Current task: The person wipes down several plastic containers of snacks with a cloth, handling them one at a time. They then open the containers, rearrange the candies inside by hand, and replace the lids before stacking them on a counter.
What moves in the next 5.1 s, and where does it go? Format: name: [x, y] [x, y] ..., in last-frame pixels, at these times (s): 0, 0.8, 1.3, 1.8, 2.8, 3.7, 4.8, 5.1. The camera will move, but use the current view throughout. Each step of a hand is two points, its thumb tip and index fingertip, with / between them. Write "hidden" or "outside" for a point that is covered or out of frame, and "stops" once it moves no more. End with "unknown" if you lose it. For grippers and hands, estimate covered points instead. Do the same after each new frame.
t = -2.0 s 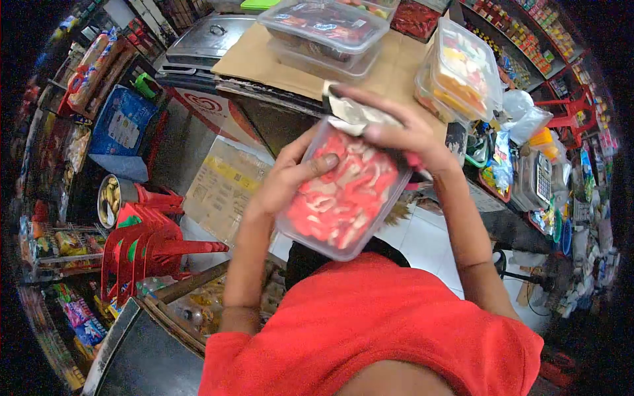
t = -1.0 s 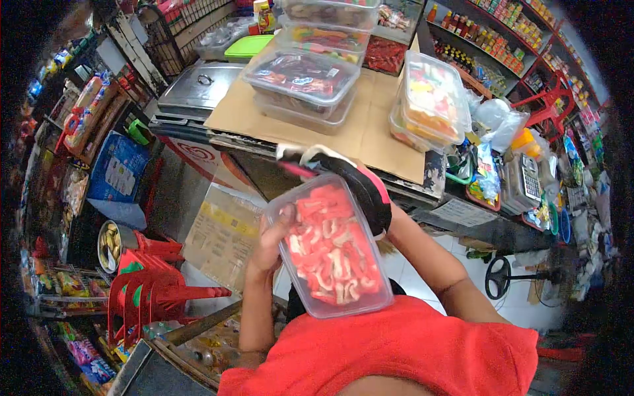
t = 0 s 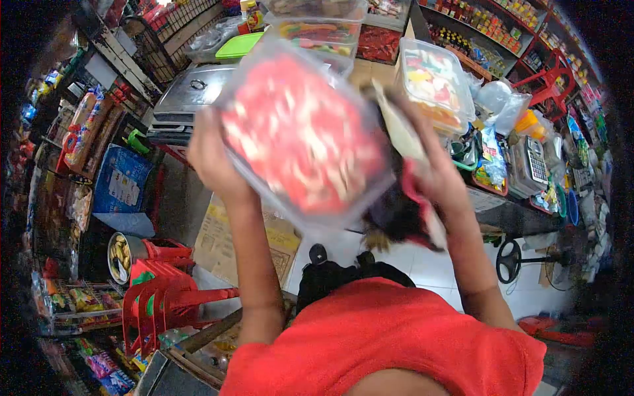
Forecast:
clear container of red and white gummies: [300, 134] [296, 57] [291, 51] stops
beige, black and pink cloth: [401, 173] [350, 132] [347, 151] [337, 149] [470, 150] [453, 164] [408, 147] [434, 178]
clear tub partly filled with mixed gummies: [434, 77] [434, 77] [434, 77] [434, 77] [444, 85] [388, 69] [406, 140] [450, 154]
clear plastic lid with embossed logo: [436, 74] [436, 74] [436, 74] [436, 74] [447, 81] [378, 55] [409, 137] [449, 150]
left hand: [209, 108]/[233, 109] [230, 50]/[237, 58] [266, 89]/[240, 72] [273, 88]/[236, 67] [408, 82]/[411, 83] [391, 90]/[372, 68] [338, 131]/[376, 129] [375, 170]/[396, 154]
right hand: [400, 165]/[391, 105] [344, 127]/[358, 77] [339, 152]/[361, 104] [333, 153]/[345, 100] [482, 105]/[470, 98] [466, 118]/[452, 115] [430, 175]/[408, 138] [421, 211]/[411, 167]

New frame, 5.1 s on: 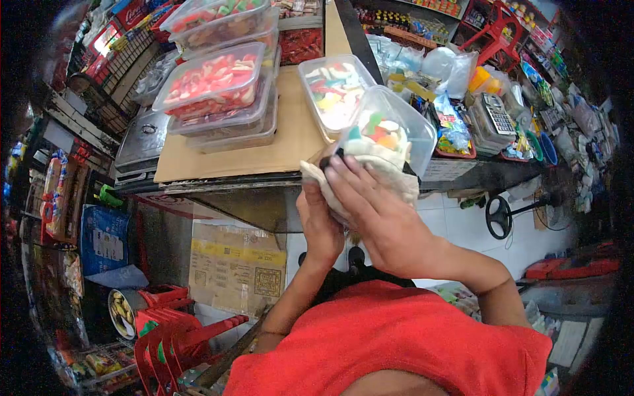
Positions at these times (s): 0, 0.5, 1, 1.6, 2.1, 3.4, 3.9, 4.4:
beige, black and pink cloth: [369, 170] [404, 178] [394, 228] [480, 130] [416, 164] [474, 134] [391, 263] [430, 67]
clear tub partly filled with mixed gummies: [386, 139] [422, 153] [399, 169] [425, 177] [411, 230] [428, 197] [386, 164] [340, 199]
clear plastic lid with embossed logo: [382, 136] [422, 150] [400, 168] [428, 175] [411, 232] [430, 198] [390, 166] [342, 200]
left hand: [303, 180]/[329, 155] [344, 166]/[372, 150] [361, 186]/[364, 153] [384, 185]/[391, 158] [385, 213]/[405, 187] [380, 178]/[392, 163] [331, 164]/[328, 133] [301, 194]/[302, 175]
right hand: [367, 206]/[338, 168] [376, 221]/[362, 182] [415, 254]/[409, 253] [499, 144]/[488, 117] [437, 174]/[414, 156] [497, 158]/[475, 130] [390, 195]/[365, 195] [450, 54]/[445, 43]

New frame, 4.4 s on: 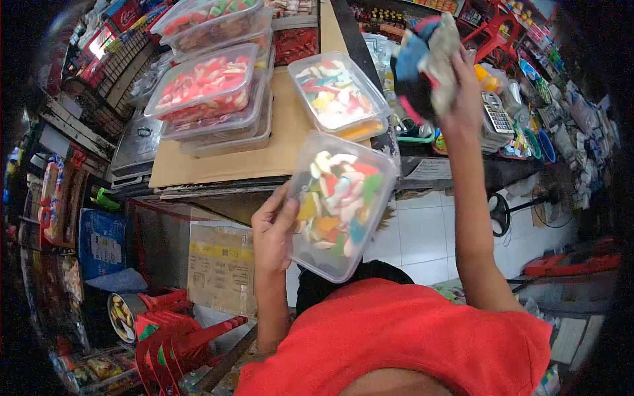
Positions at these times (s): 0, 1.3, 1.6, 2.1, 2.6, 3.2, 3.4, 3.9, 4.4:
clear tub partly filled with mixed gummies: [337, 205] [320, 181] [322, 180] [326, 178] [323, 183] [323, 187] [323, 186] [321, 187] [317, 186]
clear plastic lid with embossed logo: [339, 206] [320, 181] [322, 180] [326, 178] [323, 183] [323, 187] [323, 186] [321, 187] [317, 185]
clear plastic lid: [337, 88] [327, 77] [329, 77] [314, 29] [374, 5] [365, 31] [358, 20] [345, 31] [345, 31]
left hand: [296, 200]/[298, 180] [299, 195]/[280, 170] unknown
right hand: [449, 54]/[443, 42] [374, 109]/[334, 90] [379, 103]/[333, 87] [351, 11]/[340, 5] [399, 17]/[402, 13] [382, 29]/[381, 32] [369, 22]/[364, 25] [361, 17]/[359, 20] [342, 192]/[328, 161]

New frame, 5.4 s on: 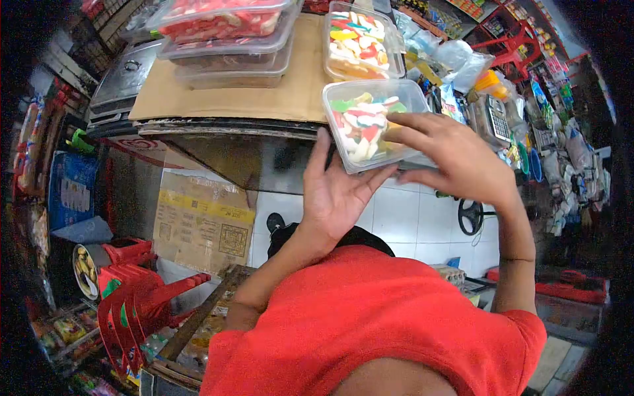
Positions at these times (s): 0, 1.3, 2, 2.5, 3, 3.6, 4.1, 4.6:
clear tub partly filled with mixed gummies: [376, 124] [400, 120] [397, 121] [395, 122] [397, 119] [388, 129] [385, 124] [380, 137]
clear plastic lid with embossed logo: [377, 121] [400, 117] [399, 118] [397, 118] [400, 112] [389, 126] [386, 121] [381, 132]
left hand: [321, 132]/[366, 128] [349, 137]/[376, 127] [367, 141]/[382, 127] [368, 144]/[381, 130] [376, 147]/[382, 129] [361, 139]/[345, 101] [357, 140]/[338, 97] [351, 133]/[331, 100]
right hand: [408, 174]/[400, 137] [384, 185]/[389, 147] [415, 181]/[401, 147] [419, 176]/[405, 143] [422, 164]/[411, 140] [438, 158]/[409, 101] [447, 156]/[407, 102] [361, 133]/[354, 86]

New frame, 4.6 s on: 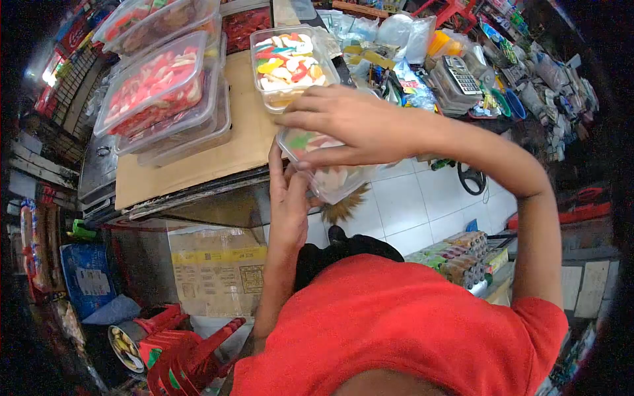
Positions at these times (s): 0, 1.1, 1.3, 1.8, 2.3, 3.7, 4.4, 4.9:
clear tub partly filled with mixed gummies: [332, 158] [331, 219] [348, 219] [307, 186] [318, 192] [263, 176] [288, 167] [306, 164]
clear plastic lid with embossed logo: [332, 153] [331, 217] [347, 218] [303, 177] [319, 162] hidden [290, 9] [290, 9]
clear plastic tub for mixed gummies: [288, 61] [288, 61] [288, 61] [288, 61] [288, 61] [288, 61] [294, 56] [344, 64]
batch of multicolored gummies: [288, 62] [288, 62] [288, 62] [288, 62] [288, 62] [288, 62] [294, 57] [342, 68]
left hand: [304, 165]/[279, 137] [275, 218]/[282, 197] [274, 210]/[280, 191] [247, 193]/[246, 162] [263, 202]/[261, 176] [261, 232]/[221, 216] [292, 222]/[265, 203] [313, 209]/[271, 175]
right hand: [308, 167]/[287, 122] [262, 186]/[266, 175] [252, 172]/[253, 157] [323, 130]/[316, 117] [376, 148]/[367, 131] [282, 17]/[286, 12] [322, 38]/[323, 48] [363, 29]/[357, 26]

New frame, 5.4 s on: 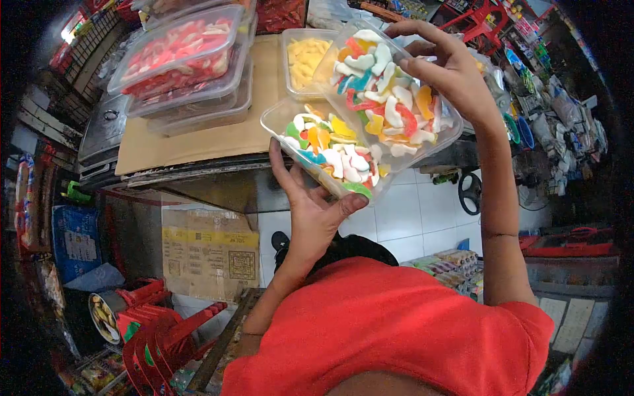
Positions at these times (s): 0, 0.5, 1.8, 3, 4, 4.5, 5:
clear tub partly filled with mixed gummies: [329, 150] [335, 149] [317, 141] [314, 145] [317, 153] [306, 154] [296, 154]
clear plastic tub for mixed gummies: [388, 94] [376, 92] [302, 135] [310, 127] [426, 26] [374, 4] [377, 11]
batch of multicolored gummies: [386, 95] [371, 105] [311, 127] [320, 140] [318, 146] [303, 145] [292, 150]
left hand: [367, 199]/[275, 143] [376, 197]/[278, 139] [355, 185]/[304, 142] [352, 199]/[268, 154] [312, 185]/[263, 154] [279, 181]/[250, 151] [270, 185]/[241, 157]
right hand: [404, 63]/[389, 32] [395, 76]/[374, 37] [325, 195]/[305, 171] [342, 176]/[318, 149] [459, 22]/[450, 11] [395, 5]/[392, 3] [396, 11]/[390, 10]

